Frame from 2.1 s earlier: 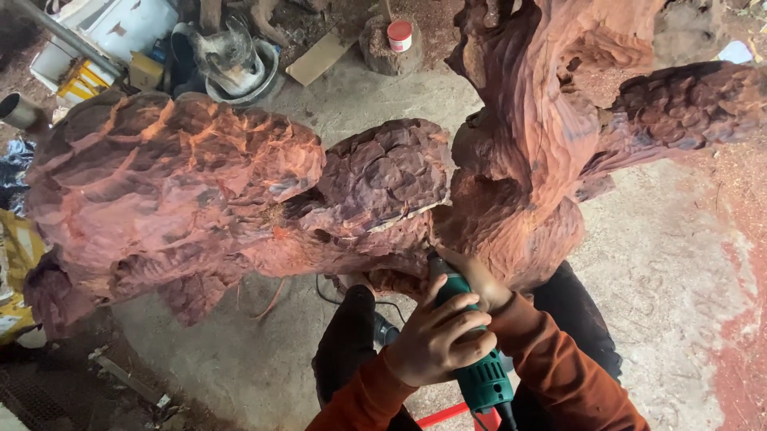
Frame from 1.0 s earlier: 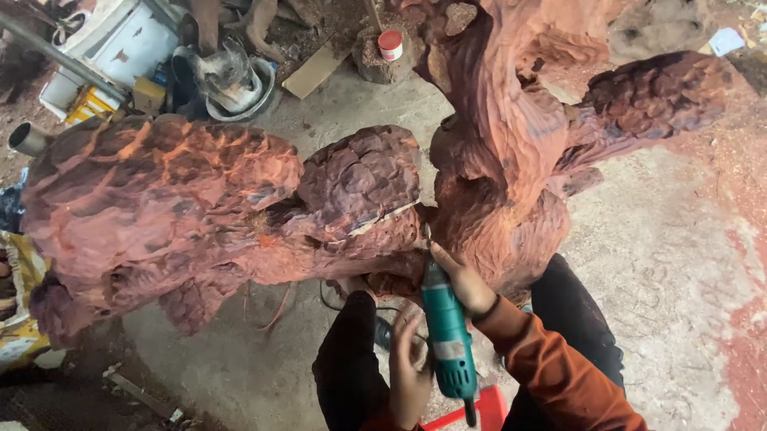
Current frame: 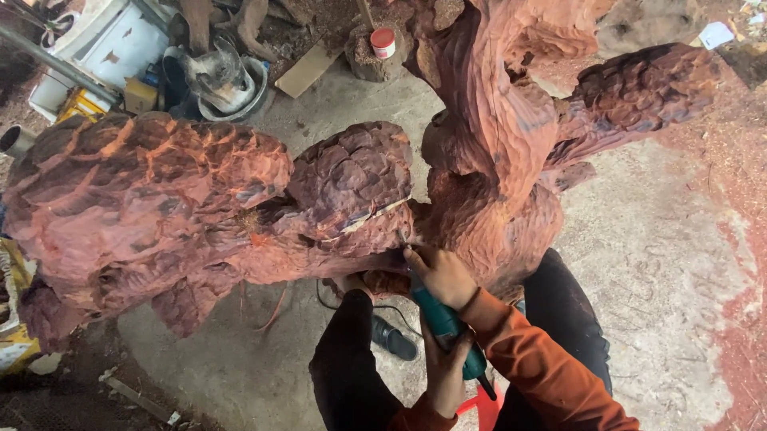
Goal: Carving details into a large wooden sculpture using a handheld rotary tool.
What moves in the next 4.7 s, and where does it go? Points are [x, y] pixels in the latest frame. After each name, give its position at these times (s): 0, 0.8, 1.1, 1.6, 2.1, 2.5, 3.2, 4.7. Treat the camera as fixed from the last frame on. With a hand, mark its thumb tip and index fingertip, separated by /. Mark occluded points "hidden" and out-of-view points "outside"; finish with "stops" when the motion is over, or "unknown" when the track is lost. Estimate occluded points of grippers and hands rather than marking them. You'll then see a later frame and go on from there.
teal handheld rotary tool: [445, 322] [453, 329] [451, 329] [446, 331] [431, 337] [426, 337] [460, 332] [458, 330]
left hand: [468, 336]/[432, 299] [479, 345]/[448, 309] [477, 345]/[440, 311] [471, 346]/[436, 313] [457, 353]/[423, 319] [449, 352]/[420, 324] [478, 347]/[461, 318] [475, 343]/[455, 310]
right hand: [408, 254]/[413, 262] [414, 263]/[423, 276] [409, 264]/[419, 279] [403, 265]/[414, 281] [396, 267]/[404, 284] [393, 266]/[400, 284] [418, 269]/[426, 282] [418, 262]/[429, 281]

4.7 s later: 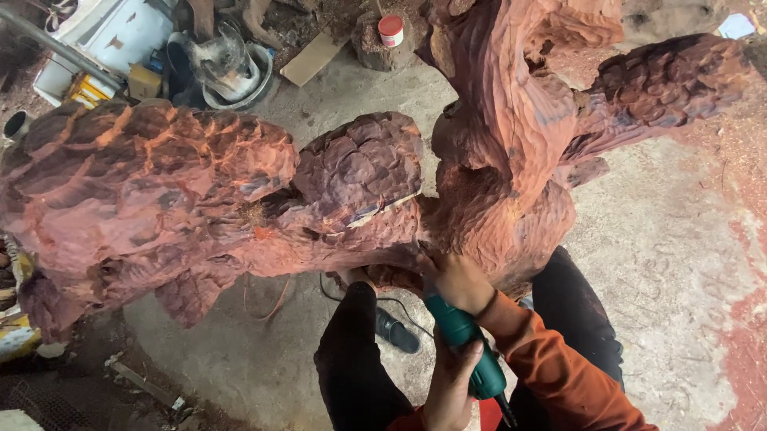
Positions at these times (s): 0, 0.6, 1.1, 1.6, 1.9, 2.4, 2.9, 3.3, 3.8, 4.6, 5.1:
teal handheld rotary tool: [461, 333] [440, 338] [467, 327] [473, 319] [471, 321] [463, 329] [461, 320] [462, 314] [465, 315] [461, 326] [459, 312]
left hand: [478, 347]/[459, 312] [458, 357]/[436, 322] [487, 347]/[473, 312] [491, 332]/[488, 305] [490, 337]/[480, 303] [483, 349]/[470, 314] [477, 333]/[471, 298] [478, 325]/[471, 292] [482, 326]/[481, 302] [477, 342]/[468, 309] [474, 325]/[466, 295]
right hand: [421, 262]/[432, 281] [412, 268]/[415, 282] [423, 265]/[430, 279] [426, 257]/[433, 261] [426, 258]/[432, 255] [422, 265]/[435, 279] [431, 248]/[442, 267] [427, 244]/[447, 267] [427, 250]/[444, 260] [424, 259]/[437, 273] [425, 242]/[437, 264]

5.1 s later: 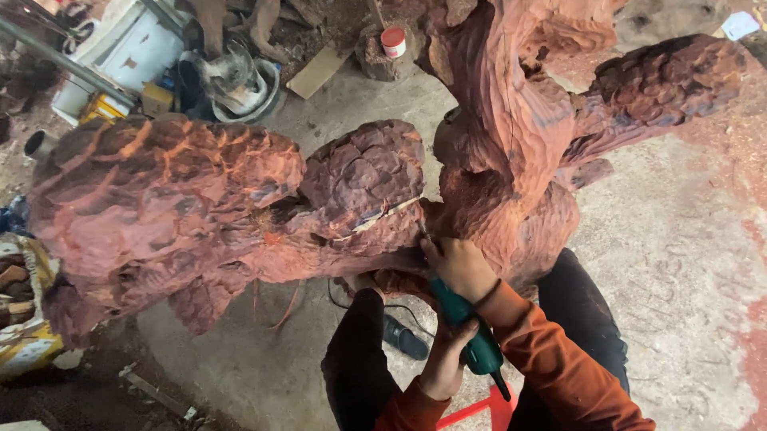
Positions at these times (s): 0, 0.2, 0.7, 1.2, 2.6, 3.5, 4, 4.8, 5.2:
teal handheld rotary tool: [460, 314] [462, 314] [461, 318] [460, 317] [456, 324] [456, 320] [481, 294] [482, 281] [486, 287]
left hand: [474, 326]/[466, 297] [476, 326]/[466, 294] [481, 334]/[469, 302] [480, 331]/[467, 300] [476, 336]/[460, 301] [475, 332]/[462, 303] [499, 304]/[510, 289] [506, 289]/[506, 259] [502, 295]/[506, 263]
right hand: [426, 246]/[438, 267] [424, 248]/[438, 267] [420, 258]/[426, 260] [419, 254]/[421, 259] [409, 259]/[410, 262] [409, 254]/[422, 272] [416, 245]/[433, 251] [416, 240]/[440, 252] [412, 241]/[441, 254]

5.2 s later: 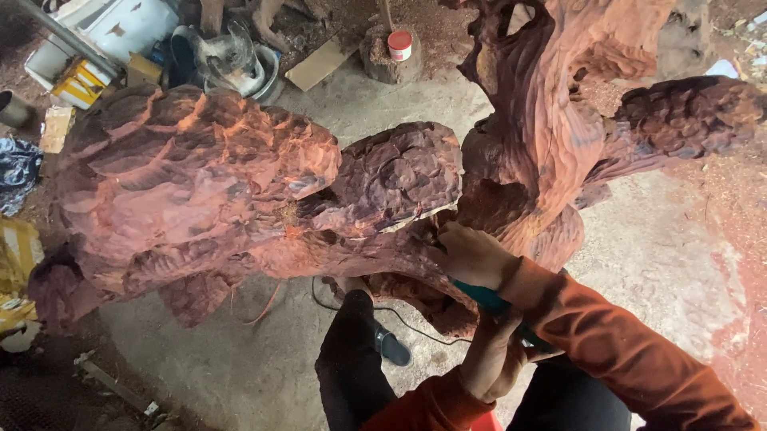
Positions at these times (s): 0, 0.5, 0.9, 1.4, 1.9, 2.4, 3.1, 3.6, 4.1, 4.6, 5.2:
teal handheld rotary tool: [496, 302] [478, 346] [431, 376] [382, 368] [389, 349] [398, 347] [406, 350] [395, 353] [391, 349] [397, 345] [415, 343]
left hand: [516, 312]/[517, 280] [496, 368]/[492, 336] [442, 404]/[435, 365] [417, 394]/[384, 388] [402, 368]/[387, 366] [417, 363]/[405, 363] [434, 368]/[418, 366] [412, 376]/[399, 376] [407, 368]/[393, 370] [414, 362]/[403, 364] [437, 364]/[426, 364]
right hand: [424, 249]/[451, 264] [429, 295]/[424, 283] [411, 301]/[411, 321] [384, 271]/[368, 292] [387, 261]/[372, 278] [388, 260]/[366, 275] [396, 263]/[372, 279] [393, 265]/[379, 277] [390, 259]/[368, 271] [392, 258]/[376, 278] [401, 259]/[382, 280]

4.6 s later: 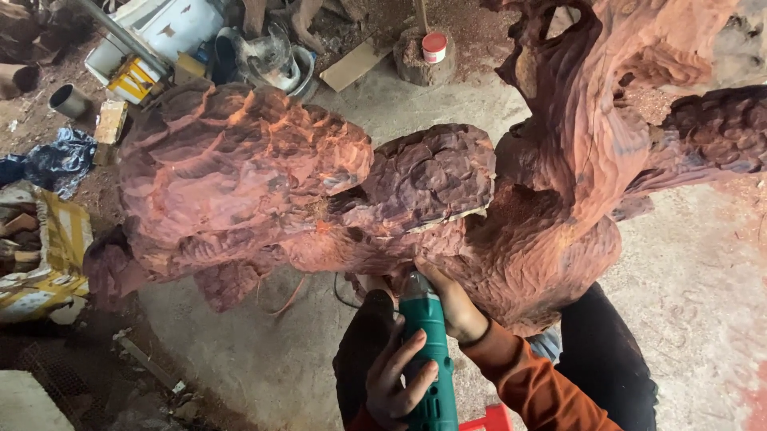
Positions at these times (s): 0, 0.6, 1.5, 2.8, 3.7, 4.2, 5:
teal handheld rotary tool: [427, 348] [445, 349] [457, 350] [457, 353] [448, 353] [458, 342] [460, 331]
left hand: [444, 367]/[434, 369] [467, 371]/[458, 371] [476, 361]/[476, 366] [477, 364]/[481, 370] [470, 372]/[462, 382] [473, 357]/[469, 364] [477, 347]/[475, 354]
right hand: [423, 261]/[406, 279] [433, 262]/[412, 282] [438, 264]/[432, 287] [439, 269]/[426, 284] [441, 272]/[432, 293] [455, 259]/[447, 283] [450, 249]/[441, 268]

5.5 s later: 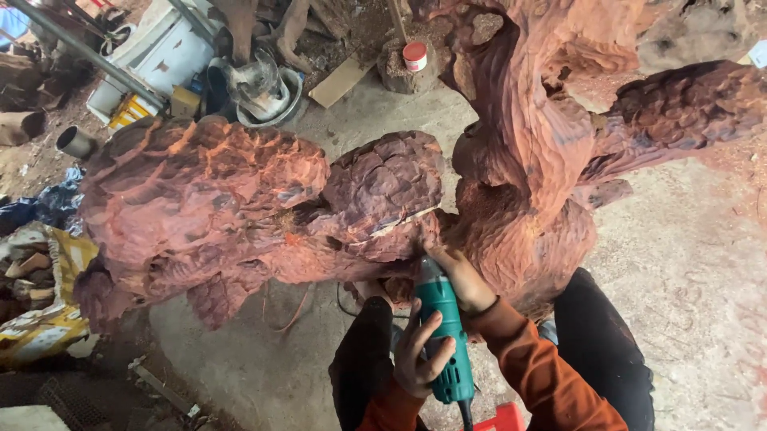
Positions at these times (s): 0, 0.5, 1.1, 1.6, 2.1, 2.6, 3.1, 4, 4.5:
teal handheld rotary tool: [442, 326] [442, 322] [433, 325] [429, 328] [435, 317] [420, 353] [411, 389] [415, 317] [423, 310]
left hand: [461, 343]/[454, 343] [462, 335]/[457, 340] [456, 339]/[449, 342] [451, 343]/[446, 342] [452, 333]/[449, 332] [444, 369]/[439, 378] [438, 405]/[434, 418] [452, 339]/[393, 299] [457, 326]/[402, 284]
right hand: [431, 245]/[429, 269] [427, 242]/[426, 270] [412, 247]/[405, 266] [408, 247]/[397, 262] [419, 234]/[414, 263] [396, 276]/[390, 294] [382, 311]/[375, 342] [377, 284]/[386, 281] [392, 269]/[395, 254]

